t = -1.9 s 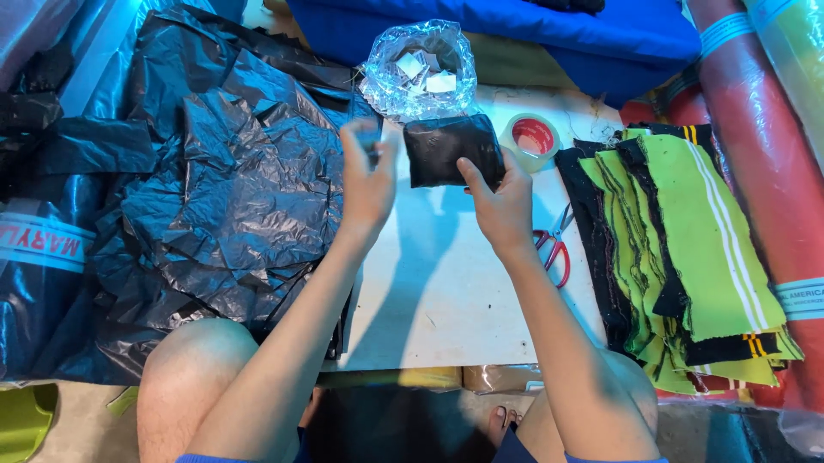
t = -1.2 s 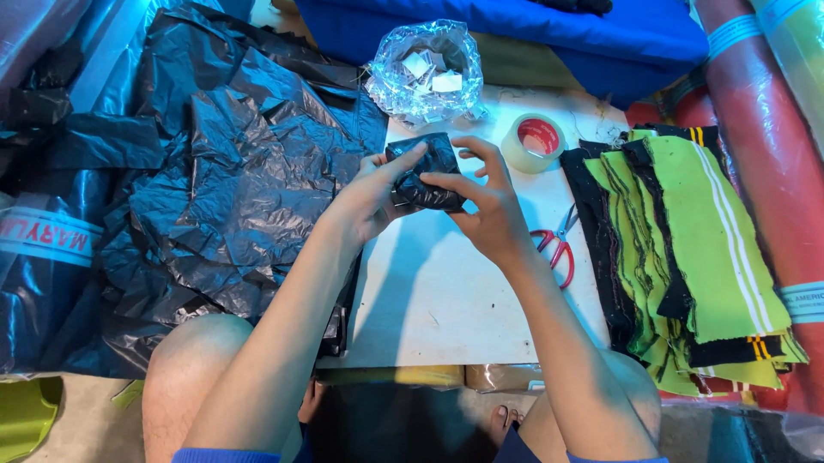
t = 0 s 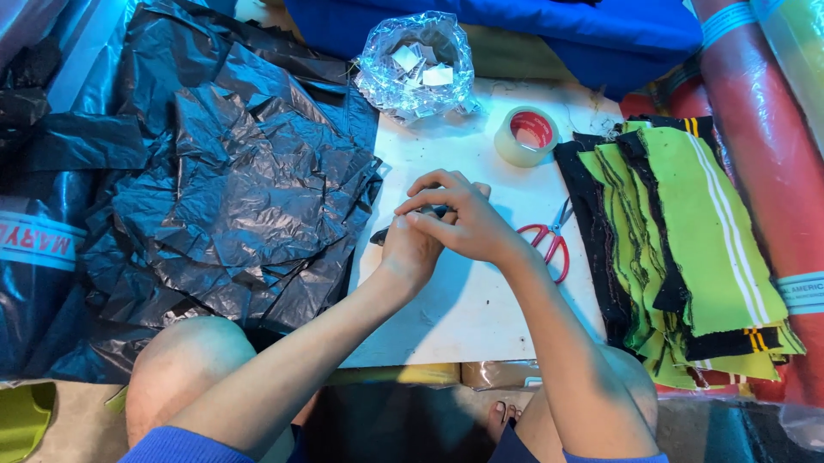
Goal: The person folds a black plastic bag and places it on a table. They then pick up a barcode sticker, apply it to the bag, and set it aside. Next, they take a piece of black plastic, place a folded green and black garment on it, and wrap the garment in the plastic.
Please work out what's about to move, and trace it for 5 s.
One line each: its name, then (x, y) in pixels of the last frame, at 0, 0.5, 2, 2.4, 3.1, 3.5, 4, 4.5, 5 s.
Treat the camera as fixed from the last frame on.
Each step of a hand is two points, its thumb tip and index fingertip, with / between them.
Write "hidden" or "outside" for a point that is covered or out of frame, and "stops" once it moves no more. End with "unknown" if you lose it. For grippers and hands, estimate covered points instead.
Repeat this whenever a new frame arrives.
small black plastic-wrapped package: (418, 219) (435, 204) (428, 201) (434, 212) hidden hidden (443, 203) (441, 207) (428, 196)
strip of clear tape: hidden (405, 213) (413, 199) (424, 188) (432, 183) (436, 179) (432, 180) (442, 197) (445, 174)
left hand: (416, 224)/(433, 210) (422, 228)/(423, 222) (419, 211)/(417, 211) (419, 218)/(422, 212) (418, 215)/(430, 197) (421, 212)/(432, 204) (418, 206)/(426, 213) (421, 209)/(429, 210) (427, 205)/(411, 161)
right hand: (409, 215)/(403, 216) (419, 214)/(412, 209) (413, 201)/(410, 215) (427, 182)/(422, 192) (442, 172)/(429, 176) (449, 165)/(439, 164) (453, 163)/(443, 161) (456, 187)/(449, 194) (455, 171)/(452, 163)

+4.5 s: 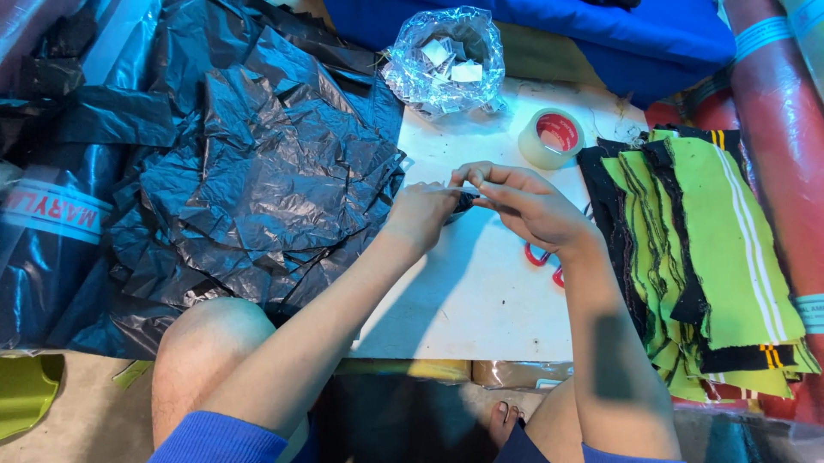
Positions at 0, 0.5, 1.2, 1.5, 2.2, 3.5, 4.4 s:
small black plastic-wrapped package: (461, 202) (449, 189) (448, 155) (446, 156) (444, 155) (452, 179) (454, 184)
strip of clear tape: (469, 190) (473, 167) (479, 135) (483, 131) (499, 141) (469, 164) (464, 166)
left hand: (440, 202)/(448, 203) (448, 198)/(435, 153) (461, 153)/(425, 110) (457, 154)/(419, 104) (449, 160)/(421, 103) (458, 176)/(445, 129) (462, 185)/(452, 141)
right hand: (483, 181)/(476, 188) (483, 164)/(480, 156) (492, 150)/(492, 119) (483, 158)/(494, 115) (502, 143)/(502, 136) (475, 172)/(477, 157) (472, 171)/(472, 161)

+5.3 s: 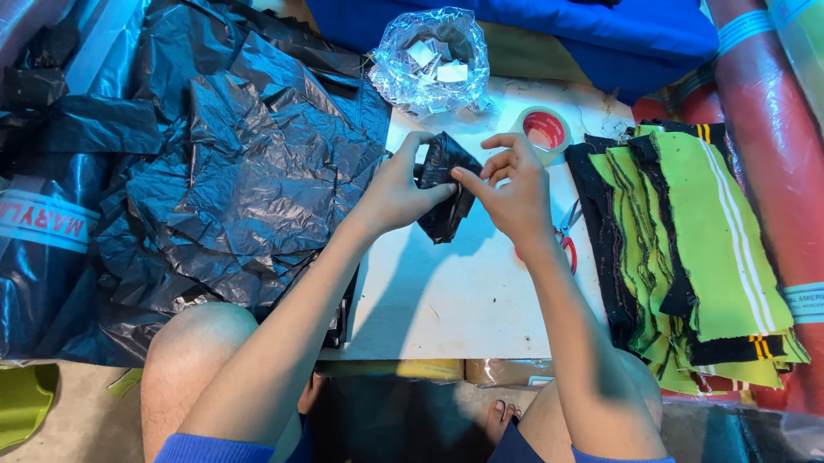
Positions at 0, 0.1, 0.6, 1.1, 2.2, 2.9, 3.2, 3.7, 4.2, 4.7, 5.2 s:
small black plastic-wrapped package: (447, 184) (451, 180) (448, 168) (443, 162) (442, 154) (437, 151) (447, 139) (456, 130) (458, 196) (457, 212) (447, 209)
left hand: (450, 186)/(438, 139) (453, 181)/(439, 133) (457, 156)/(434, 125) (442, 121)/(432, 125) (437, 125)/(431, 112) (442, 114)/(425, 107) (451, 126)/(415, 103) (428, 128)/(427, 131) (431, 186)/(422, 140) (431, 240)/(453, 196) (434, 253)/(447, 206)
right hand: (457, 168)/(486, 146) (460, 162)/(496, 141) (478, 143)/(493, 134) (489, 138)/(485, 124) (477, 147)/(474, 153) (485, 146)/(477, 139) (457, 162)/(475, 139) (467, 147)/(497, 124) (474, 183)/(478, 183) (471, 217)/(481, 194) (465, 219)/(468, 208)

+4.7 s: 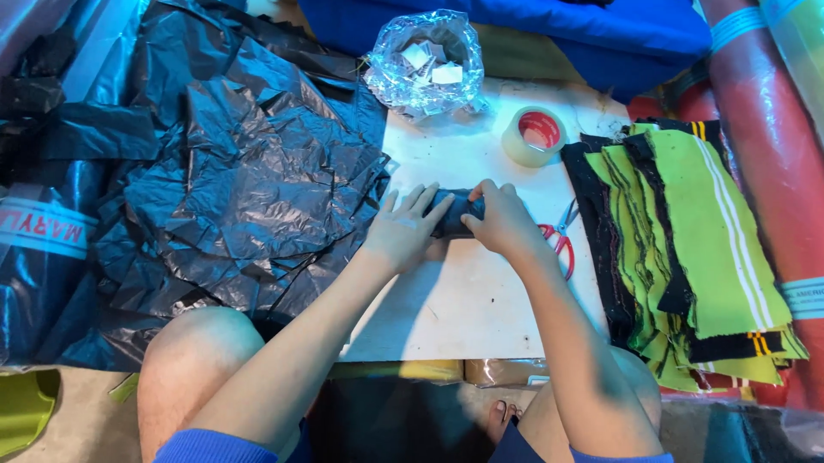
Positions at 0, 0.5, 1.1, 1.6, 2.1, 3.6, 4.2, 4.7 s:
white barcode sticker: hidden hidden hidden hidden (438, 81) (442, 122) (450, 173) (455, 172)
left hand: (428, 241)/(449, 197) (432, 254)/(444, 207) (424, 154)/(422, 138) (416, 139)/(420, 102) (420, 122)/(419, 106) (429, 111)/(422, 110) (443, 172)/(446, 180) (447, 173)/(456, 172)
right hand: (468, 217)/(477, 194) (462, 220)/(464, 209) (456, 165)/(460, 164) (449, 93)/(447, 76) (442, 81)/(447, 67) (441, 128)/(456, 114) (451, 174)/(456, 165) (460, 174)/(459, 169)

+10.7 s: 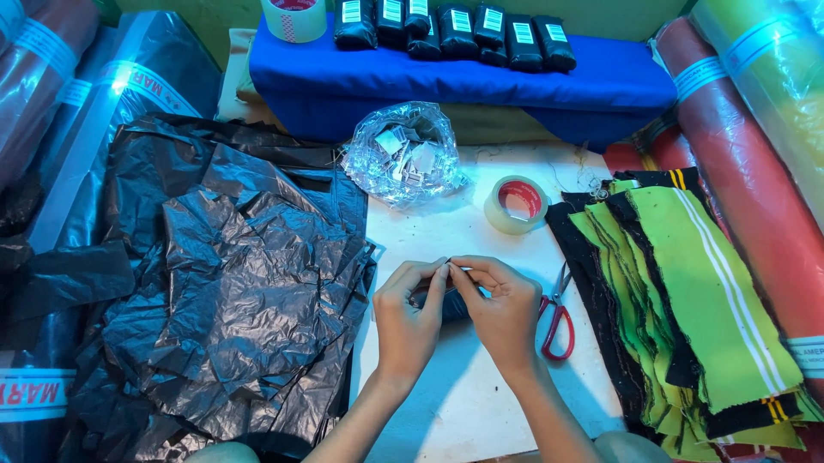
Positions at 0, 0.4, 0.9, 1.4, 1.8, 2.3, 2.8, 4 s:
white barcode sticker: (447, 261) (448, 261) (448, 260) (451, 262) (453, 264) (459, 269) (451, 285) (463, 281)
left hand: (445, 269)/(452, 264) (445, 268)/(453, 265) (445, 268)/(452, 264) (446, 269)/(453, 263) (448, 271)/(456, 269) (452, 272)/(462, 274) (442, 269)/(455, 264) (445, 265)/(465, 278)
right hand: (454, 265)/(450, 260) (455, 265)/(452, 258) (454, 265)/(452, 256) (456, 262)/(452, 258) (463, 263)/(456, 264) (466, 264)/(462, 268) (464, 264)/(464, 272) (476, 265)/(472, 267)

